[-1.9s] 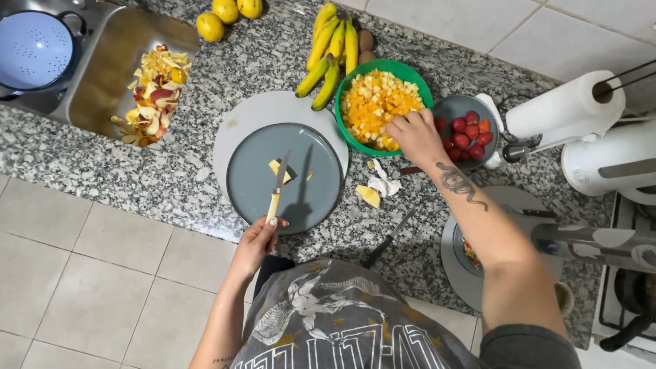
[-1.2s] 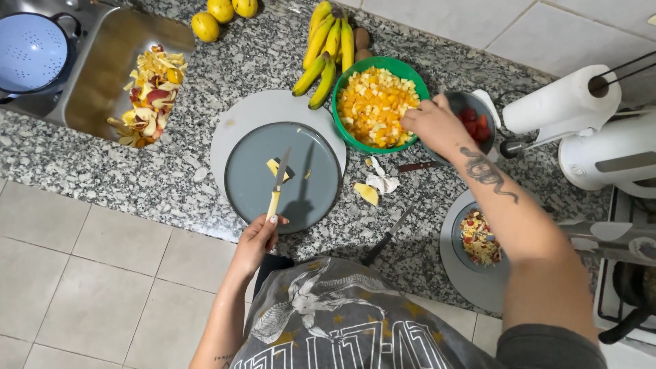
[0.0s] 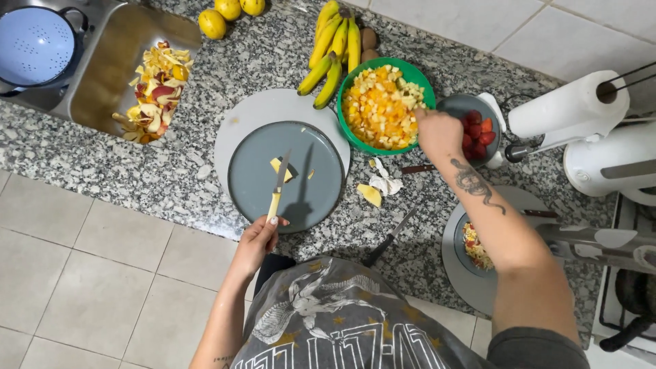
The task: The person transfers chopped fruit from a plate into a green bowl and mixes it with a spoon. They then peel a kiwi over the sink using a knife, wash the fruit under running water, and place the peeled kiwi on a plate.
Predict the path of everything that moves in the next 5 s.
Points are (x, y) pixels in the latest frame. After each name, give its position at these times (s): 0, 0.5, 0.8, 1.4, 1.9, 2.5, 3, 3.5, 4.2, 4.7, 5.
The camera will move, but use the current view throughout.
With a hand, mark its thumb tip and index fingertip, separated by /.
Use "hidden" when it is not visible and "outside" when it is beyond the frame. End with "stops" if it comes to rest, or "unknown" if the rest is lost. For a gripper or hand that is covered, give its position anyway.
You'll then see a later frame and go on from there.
metal spoon: (397, 87) (404, 77) (404, 112) (405, 109) (413, 139) (415, 90) (427, 100) (414, 82) (412, 85) (410, 86) (402, 94)
right hand: (423, 123)/(422, 121) (418, 89)/(411, 84) (430, 122)/(422, 122) (415, 123)/(414, 108) (438, 136)/(437, 139) (444, 95)/(443, 95) (450, 122)/(452, 122) (435, 96)/(442, 96) (421, 118)/(420, 119) (435, 94)/(433, 96) (405, 110)/(406, 99)

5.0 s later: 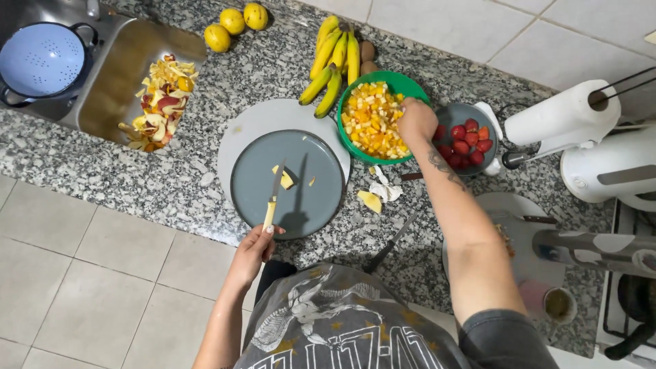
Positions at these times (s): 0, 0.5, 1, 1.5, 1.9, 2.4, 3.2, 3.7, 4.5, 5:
metal spoon: (400, 104) (398, 108) (363, 106) (357, 102) (416, 105) (413, 110) (382, 126) (399, 93) (404, 113) (406, 107)
right hand: (403, 119)/(404, 108) (429, 116)/(418, 115) (376, 108)/(369, 111) (372, 98)/(371, 103) (452, 111)/(438, 109) (422, 125)/(414, 121) (409, 132)/(401, 131) (423, 104)/(414, 99) (411, 133)/(414, 130) (417, 129)/(414, 125)

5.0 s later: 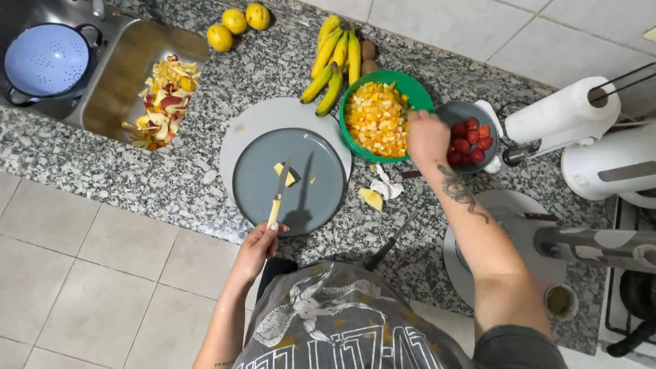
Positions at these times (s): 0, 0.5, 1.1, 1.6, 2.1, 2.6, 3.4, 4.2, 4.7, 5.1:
yellow-handled knife: (279, 196) (278, 195) (282, 193) (324, 187) (415, 154) (468, 165) (452, 160) (431, 162) (395, 162) (403, 189)
metal spoon: (406, 105) (389, 107) (416, 120) (435, 128) stops
left hand: (273, 225)/(286, 231) (273, 225)/(286, 231) (276, 223)/(289, 230) (325, 217)/(334, 228) (324, 178)/(322, 175) (392, 125)/(390, 121) (374, 120)/(378, 111) (276, 154)/(273, 142) (286, 189)/(272, 158) (286, 186)/(277, 159)
right hand: (416, 126)/(414, 122) (415, 122)/(406, 113) (428, 127)/(432, 116) (318, 206)/(315, 201) (420, 175)/(412, 173) (468, 183)/(456, 181) (456, 178)/(449, 172) (436, 177)/(429, 172) (403, 179)/(397, 172) (381, 206)/(395, 205)

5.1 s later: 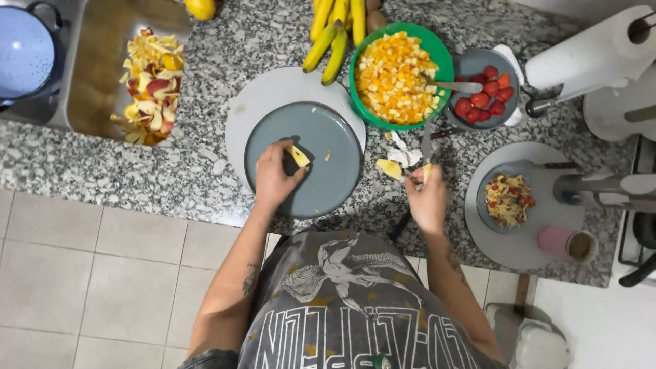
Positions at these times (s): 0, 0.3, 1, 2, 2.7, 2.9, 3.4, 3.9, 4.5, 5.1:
yellow-handled knife: (426, 159) (395, 156) (463, 170) (476, 141) (494, 125) (491, 126) (488, 140) (439, 171) (353, 186) (352, 191)
brown kiwi: (376, 21) (376, 21) (376, 21) (376, 21) (383, 4) outside (331, 126) (336, 189) (341, 200) (342, 200)
apple core piece: (298, 156) (320, 157) (401, 154) stops
left hand: (304, 170)/(291, 144) (322, 175)/(314, 143) (328, 166)/(323, 152) (385, 101)/(379, 95) (376, 9)/(385, 11) (396, 1)/outside (333, 131)/(322, 112) (332, 196)/(325, 172) (341, 209)/(339, 175) (345, 203)/(344, 171)
right hand: (404, 179)/(419, 176) (390, 174)/(402, 163) (440, 182)/(452, 187) (456, 151)/(466, 163) (477, 135)/(483, 146) (480, 136)/(480, 148) (488, 149)/(474, 151) (445, 182)/(431, 184) (344, 221)/(366, 199) (346, 213)/(369, 202)

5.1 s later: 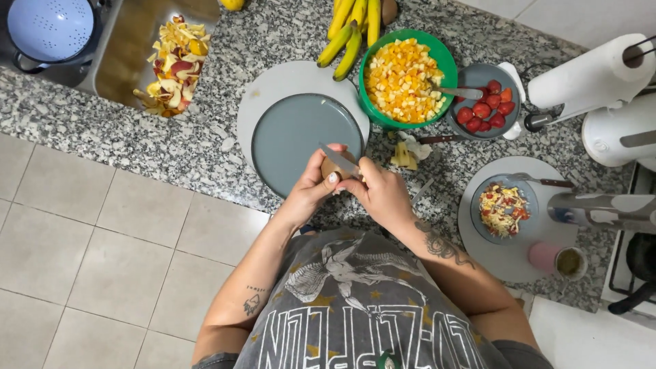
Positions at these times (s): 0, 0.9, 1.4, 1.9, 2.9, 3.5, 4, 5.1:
yellow-handled knife: (346, 165) (352, 154) (356, 149) (358, 151) (358, 149) (351, 151) (389, 163) (365, 175)
brown kiwi: (335, 169) (347, 168) (350, 162) (350, 159) (353, 160) (351, 158) (304, 143) (256, 194)
left hand: (337, 171)/(341, 143) (344, 171)/(348, 143) (349, 167)/(349, 142) (348, 164)/(347, 139) (354, 163)/(354, 137) (354, 163)/(352, 136) (304, 149)/(296, 131) (239, 188)/(256, 178)
right hand: (339, 184)/(361, 178) (343, 187)/(370, 166) (348, 179)/(372, 158) (351, 176)/(374, 159) (353, 175)/(370, 163) (362, 158)/(364, 169) (391, 174)/(398, 179) (353, 191)/(362, 185)

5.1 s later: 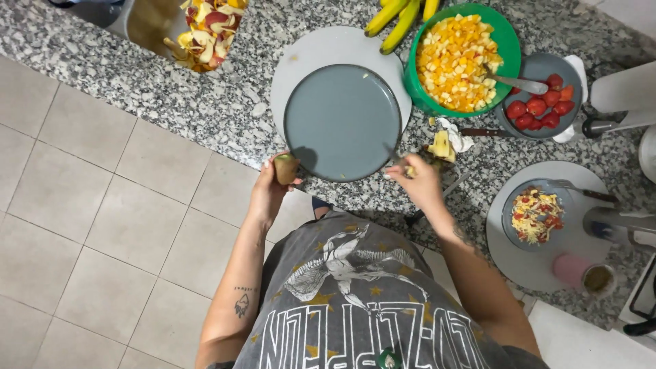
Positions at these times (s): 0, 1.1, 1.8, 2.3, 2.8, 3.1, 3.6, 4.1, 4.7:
yellow-handled knife: (401, 162) (379, 165) (368, 154) (281, 131) (111, 27) outside outside outside outside
brown kiwi: (286, 168) (370, 184) (367, 178) (267, 152) (109, 40) outside outside outside outside
left hand: (268, 159)/(286, 151) (374, 191)/(388, 157) (382, 189)/(382, 159) (275, 155)/(271, 125) (108, 36)/outside outside outside outside outside
right hand: (385, 178)/(395, 172) (372, 198)/(396, 184) (371, 183)/(377, 166) (295, 154)/(304, 135) (124, 47)/(147, 28) outside (109, 4)/outside outside outside

